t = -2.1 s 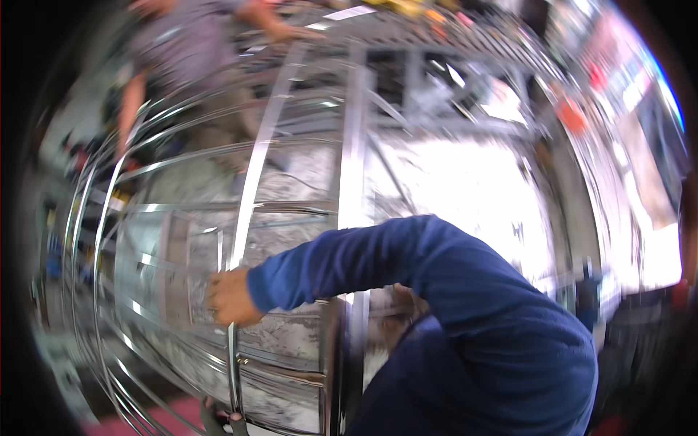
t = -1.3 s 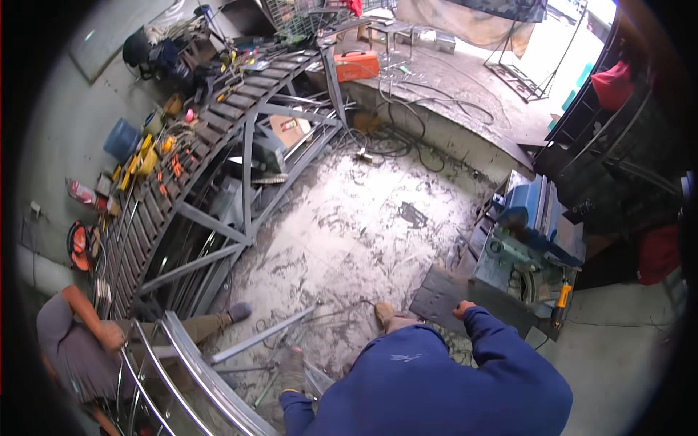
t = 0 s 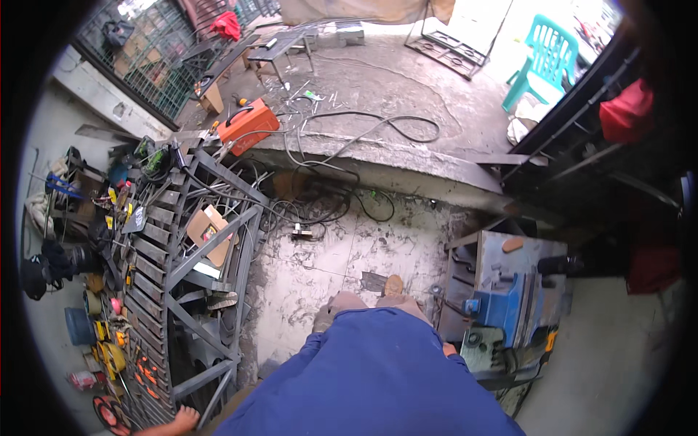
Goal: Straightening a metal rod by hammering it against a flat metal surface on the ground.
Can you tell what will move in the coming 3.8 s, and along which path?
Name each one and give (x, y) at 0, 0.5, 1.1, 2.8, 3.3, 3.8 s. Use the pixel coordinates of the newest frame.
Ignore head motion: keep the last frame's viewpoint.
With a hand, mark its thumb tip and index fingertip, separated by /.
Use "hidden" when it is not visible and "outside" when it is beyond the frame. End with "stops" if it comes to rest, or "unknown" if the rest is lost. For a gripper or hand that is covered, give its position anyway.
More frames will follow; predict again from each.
left hand: (337, 309)/(333, 305) (341, 247)/(339, 249) (336, 120)/(333, 129) (310, 18)/(313, 30) (369, 51)/(372, 56) (363, 19)/(367, 23)
right hand: (440, 342)/(442, 344) (461, 199)/(461, 203) (474, 182)/(475, 190) (405, 12)/(408, 17) (330, 18)/(331, 22) outside/(269, 5)

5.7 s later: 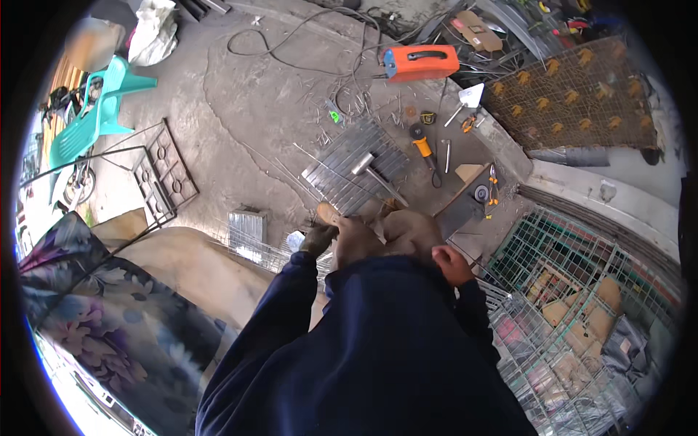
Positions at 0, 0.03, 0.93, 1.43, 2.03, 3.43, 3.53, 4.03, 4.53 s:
steel hammer: (374, 174) (374, 174) (361, 177) (367, 177) (360, 167) (482, 199) (451, 196) (424, 188) (427, 174)
thin metal rod: (327, 169) (327, 169) (317, 179) (318, 177) (313, 171) (318, 154) (303, 172) (352, 170) (353, 176)
left hand: (332, 230)/(332, 236) (331, 225)/(331, 229) (353, 193)/(333, 196) (352, 188)/(334, 189) (351, 179)/(328, 180) (342, 193)/(339, 187) (337, 200)/(335, 193) (321, 217)/(320, 215) (335, 213)/(334, 216)
right hand: (432, 253)/(433, 249) (430, 255)/(431, 251) (366, 170)/(370, 165) (367, 166)/(380, 161) (376, 182)/(380, 169) (459, 206)/(463, 212) (446, 208)/(448, 210) (425, 203)/(432, 204) (426, 191)/(433, 196)

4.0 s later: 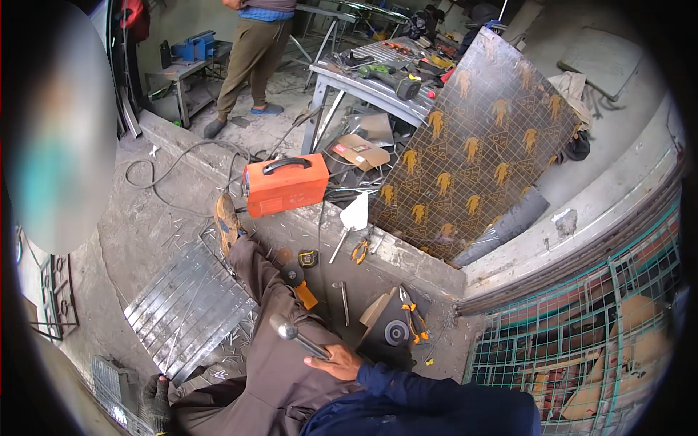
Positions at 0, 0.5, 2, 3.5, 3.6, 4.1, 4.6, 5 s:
steel hammer: (300, 339) (302, 317) (259, 295) (267, 299) (266, 300) (276, 318) stops
thin metal rod: (202, 322) (198, 325) (218, 331) (211, 339) (212, 338) (218, 330) (209, 319) (219, 322)
left hand: (160, 379)/(162, 378) (174, 377)/(180, 382) (183, 377)/(183, 385) (172, 396)/(173, 396) (173, 392)/(175, 393) (176, 380)/(174, 383) (175, 375)/(171, 377) (180, 376)/(172, 380)
right hand: (305, 362)/(324, 365) (308, 345)/(324, 351) (275, 319)/(288, 327) (282, 315)/(299, 329) (284, 317)/(300, 331) (295, 333)/(310, 346) stops

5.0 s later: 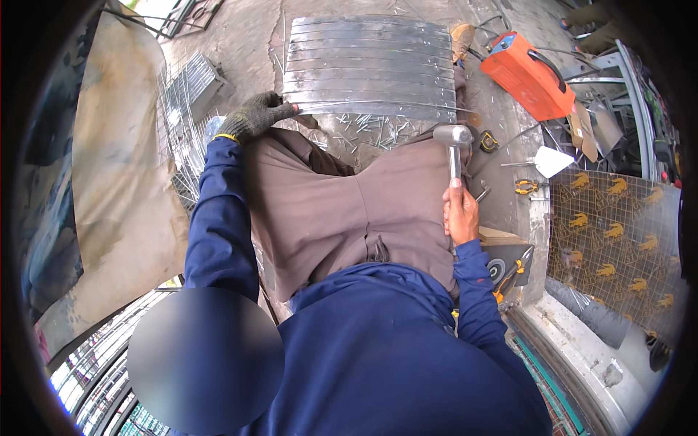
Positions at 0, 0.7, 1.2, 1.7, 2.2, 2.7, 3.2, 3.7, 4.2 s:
steel hammer: (454, 153) (442, 152) (452, 105) (402, 117) (437, 84) (456, 71) (405, 85) (372, 92) (442, 100)
left hand: (296, 109)/(278, 109) (298, 108)/(281, 105) (300, 106)/(283, 106) (298, 109)/(284, 107) (297, 111)/(284, 106) (299, 111)/(285, 104) (298, 110)/(287, 103) stops
right hand: (456, 180)/(446, 202) (447, 179)/(441, 201) (455, 144)/(445, 167) (422, 145)/(417, 169) (428, 135)/(418, 149) (446, 122)/(434, 143) (408, 136)/(406, 154) (380, 133)/(397, 155) (431, 141)/(429, 154)

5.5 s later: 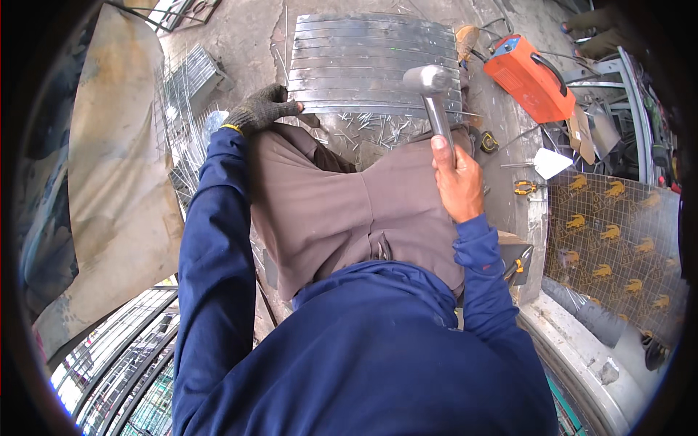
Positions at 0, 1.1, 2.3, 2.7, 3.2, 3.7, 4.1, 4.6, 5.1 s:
steel hammer: (433, 100) (421, 101) (444, 100) (428, 109) (418, 116) (435, 109) (445, 86) (403, 113) (402, 122)
right hand: (434, 141)/(436, 166) (420, 142)/(424, 161) (437, 148)/(439, 171) (427, 145)/(432, 169) (426, 146)/(431, 166) (440, 151)/(445, 175) (438, 140)/(436, 162) (412, 144)/(422, 166) (412, 158)/(424, 183)

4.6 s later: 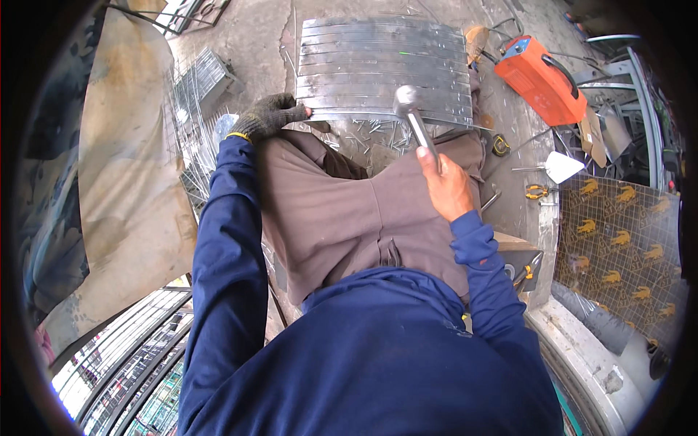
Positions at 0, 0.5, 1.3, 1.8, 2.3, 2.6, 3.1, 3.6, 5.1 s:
steel hammer: (414, 118) (413, 127) (443, 117) (442, 119) (460, 110) (433, 126) (449, 118) (467, 121) (448, 129)
left hand: (310, 114)/(298, 116) (303, 112)/(293, 116) (299, 112)/(289, 119) (301, 111)/(292, 117) (302, 115)/(288, 118) (301, 115)/(290, 119) (301, 116)/(290, 120) (296, 116)/(289, 119) (290, 116)/(281, 123)
right hand: (423, 150)/(434, 172) (423, 165)/(435, 188) (442, 155)/(445, 177) (442, 156)/(446, 177) (460, 154)/(458, 180) (438, 161)/(442, 183) (446, 156)/(449, 179) (462, 160)/(459, 186) (449, 163)/(451, 185)

